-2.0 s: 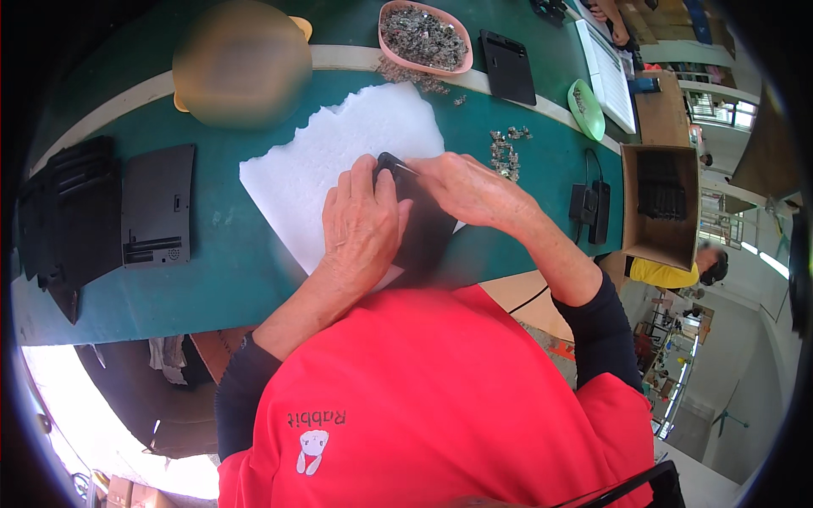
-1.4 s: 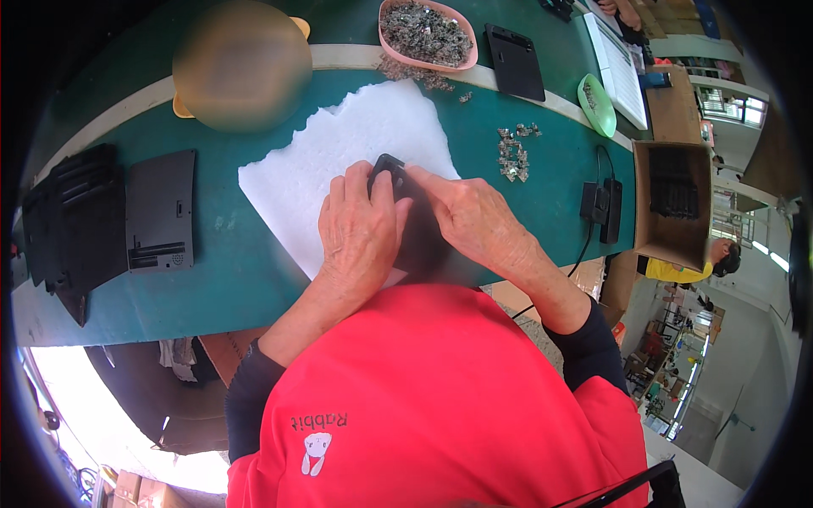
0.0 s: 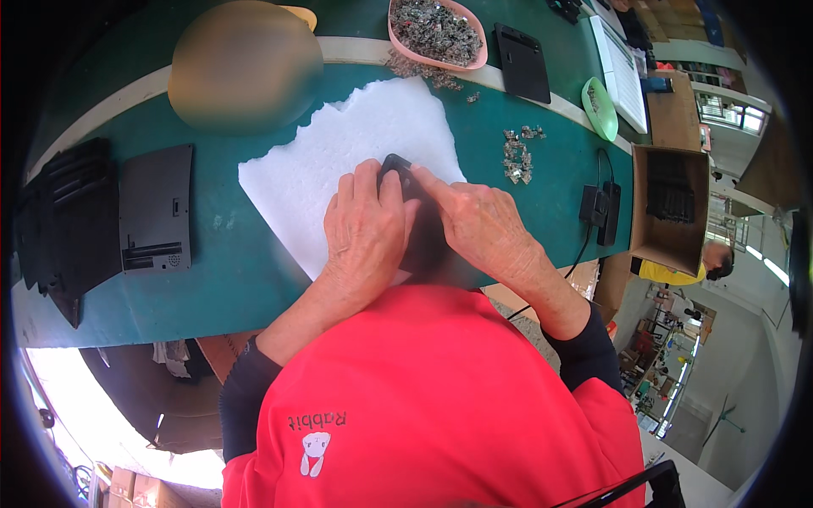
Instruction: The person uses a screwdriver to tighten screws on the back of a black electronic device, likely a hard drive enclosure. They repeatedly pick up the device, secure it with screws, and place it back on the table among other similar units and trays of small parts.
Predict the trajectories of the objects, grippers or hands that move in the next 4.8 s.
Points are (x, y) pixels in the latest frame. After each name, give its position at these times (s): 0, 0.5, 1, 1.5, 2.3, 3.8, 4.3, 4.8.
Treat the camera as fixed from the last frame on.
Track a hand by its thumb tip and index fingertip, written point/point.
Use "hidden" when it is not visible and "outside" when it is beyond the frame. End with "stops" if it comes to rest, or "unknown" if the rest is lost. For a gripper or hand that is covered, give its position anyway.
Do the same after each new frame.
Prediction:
black plastic panel: (412, 224) (413, 223) (414, 227) (394, 216) (382, 193) stops
screwdriver with yellowish handle: (410, 168) (411, 167) (436, 159) (458, 153) (482, 101) (459, 125) (433, 140) (443, 133)
left hand: (405, 208)/(393, 175) (405, 207)/(394, 173) (405, 201)/(394, 173) (371, 173)/(382, 156) (429, 174)/(433, 173) (230, 80)/(232, 69) (399, 156)/(402, 144) (405, 163)/(404, 156)
right hand: (448, 202)/(422, 167) (446, 203)/(421, 167) (435, 193)/(420, 166) (464, 160)/(454, 154) (470, 99)/(470, 94) (441, 150)/(433, 140) (418, 149)/(413, 137) (417, 151)/(411, 144)

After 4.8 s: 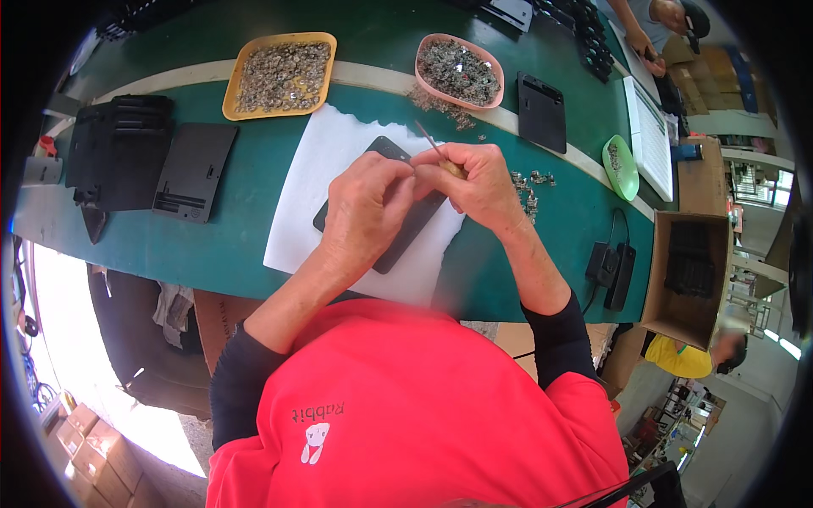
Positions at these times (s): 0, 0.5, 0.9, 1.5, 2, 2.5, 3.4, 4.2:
screwdriver with yellowish handle: (443, 157) (439, 169) (417, 157) (423, 185) (423, 192) (407, 142) (409, 147) (410, 149)
left hand: (406, 180)/(406, 173) (403, 198)/(417, 183) (382, 181)/(377, 177) (375, 183)/(375, 172) (374, 181)/(377, 178) (372, 183)/(372, 179) (358, 157)/(360, 148) (360, 159)/(353, 152)
right hand: (417, 170)/(415, 165) (417, 182)/(418, 188) (421, 160)/(421, 157) (436, 170)/(435, 166) (434, 170)/(438, 169) (417, 172)/(417, 155) (410, 173)/(408, 162) (407, 173)/(405, 164)

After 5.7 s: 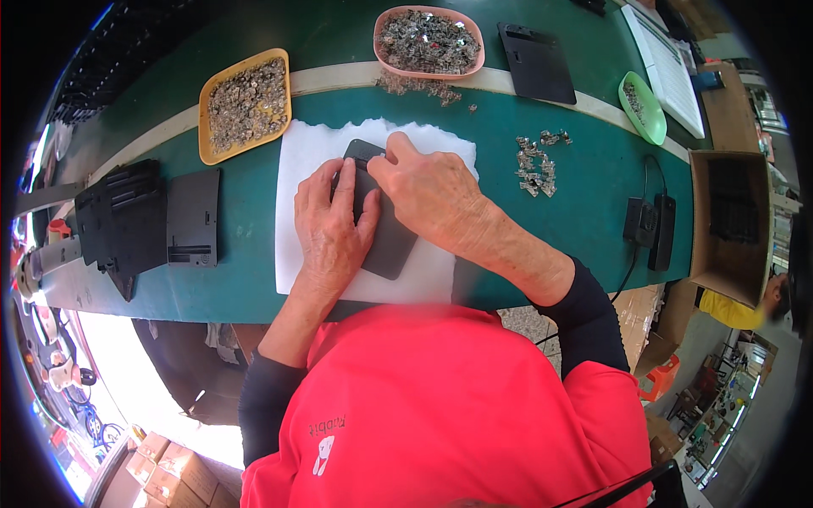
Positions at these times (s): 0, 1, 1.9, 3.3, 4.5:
black plastic panel: (377, 211) (379, 208) (378, 206) (383, 210) (345, 216)
screwdriver with yellowish handle: (375, 159) (414, 170) hidden hidden (419, 209)
left hand: (365, 196)/(352, 159) (377, 199)/(390, 165) (392, 197)/(380, 160) (380, 187)/(348, 152) (380, 255)/(389, 241)
right hand: (396, 186)/(390, 175) (440, 187)/(430, 174) (429, 177)/(429, 173) (388, 160)/(386, 155) (432, 216)/(433, 212)

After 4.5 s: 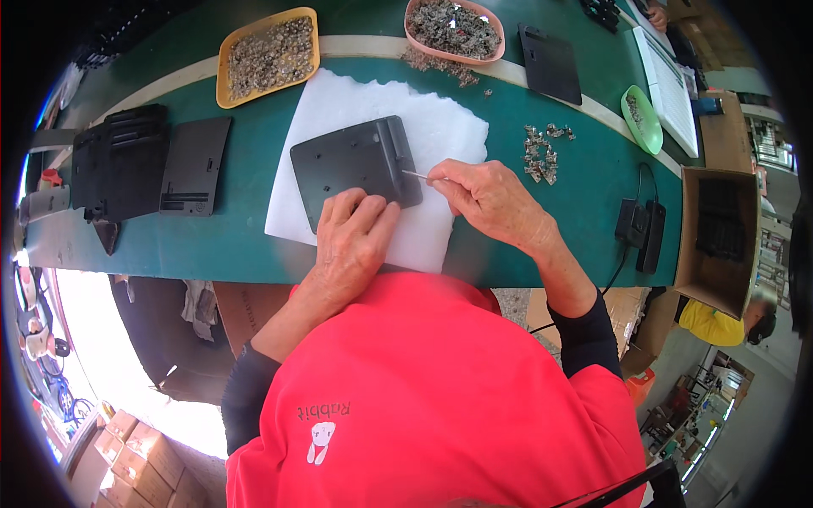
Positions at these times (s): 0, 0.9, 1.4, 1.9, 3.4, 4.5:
screwdriver with yellowish handle: (428, 178) (417, 202) (414, 200) (424, 177) (460, 176) (447, 86)
left hand: (382, 222)/(395, 206) (393, 205)/(396, 197) (386, 210)/(396, 195) (395, 200)/(392, 179) (404, 210)/(409, 183) (406, 209)/(415, 175)
right hand: (441, 185)/(441, 183) (440, 214)/(438, 210) (440, 215)/(435, 208) (449, 193)/(446, 186) (436, 180)/(433, 153) (422, 94)/(417, 95)

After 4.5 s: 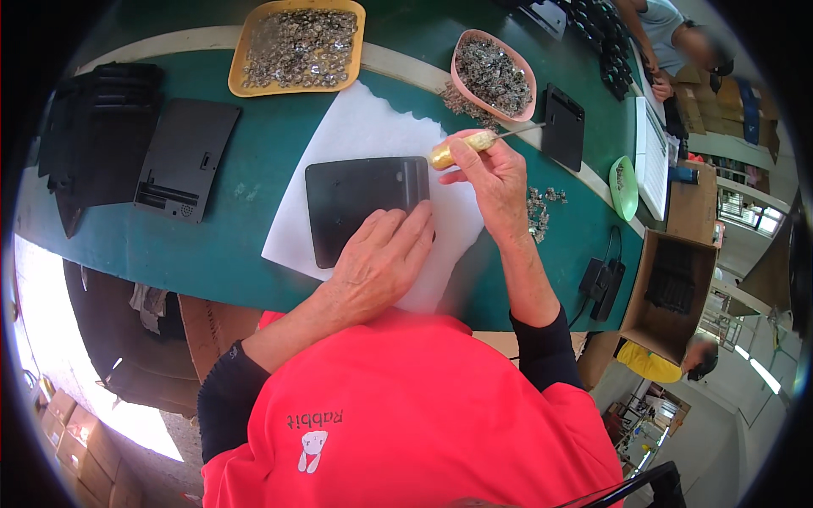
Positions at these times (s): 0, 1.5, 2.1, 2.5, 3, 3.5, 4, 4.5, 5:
black plastic panel: (366, 207) (461, 235) (566, 130) (562, 127) (558, 128) (566, 128) stops
black plastic panel: (187, 160) (187, 160) (189, 146) (186, 153) (162, 131) (382, 201) (352, 256) (387, 229) (380, 231)
screwdriver with yellowish handle: (480, 141) hidden (613, 145) (581, 95) (568, 105) (535, 136) (564, 185) (566, 186) (450, 223)
left hand: (409, 251)/(427, 222) (446, 292)/(464, 252) (206, 178)/(178, 154) (217, 190)/(192, 168) (141, 181)/(134, 173) (328, 172)/(330, 186) (373, 177)/(351, 182) (421, 143)/(409, 135) (408, 218)/(410, 215)
right hand: (455, 143)/(445, 139) (450, 211)/(439, 200) (594, 135)/(595, 138) (590, 103)/(596, 105) (551, 96)/(556, 101) (526, 136)/(526, 134) (553, 189)/(554, 186) (545, 184)/(544, 184) (428, 223)/(432, 217)

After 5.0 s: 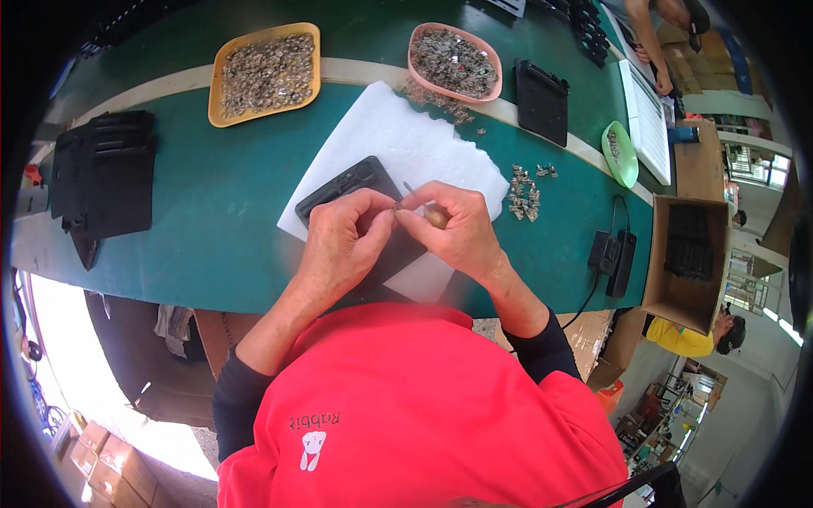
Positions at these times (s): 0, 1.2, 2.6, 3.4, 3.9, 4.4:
black plastic panel: (362, 229) (418, 208) (385, 236) stops
screwdriver with yellowish handle: (428, 211) (496, 171) (412, 161) (408, 166) (413, 191) (402, 188)
left hand: (387, 212)/(390, 209) (373, 185)/(364, 141) (343, 228)/(367, 188) (342, 231)/(369, 188) (389, 228)/(393, 188) (389, 232)/(393, 190)
right hand: (407, 213)/(410, 207) (475, 165)/(473, 170) (408, 170)/(417, 169) (393, 175)/(403, 172) (429, 207)/(415, 181) (424, 219)/(409, 182)

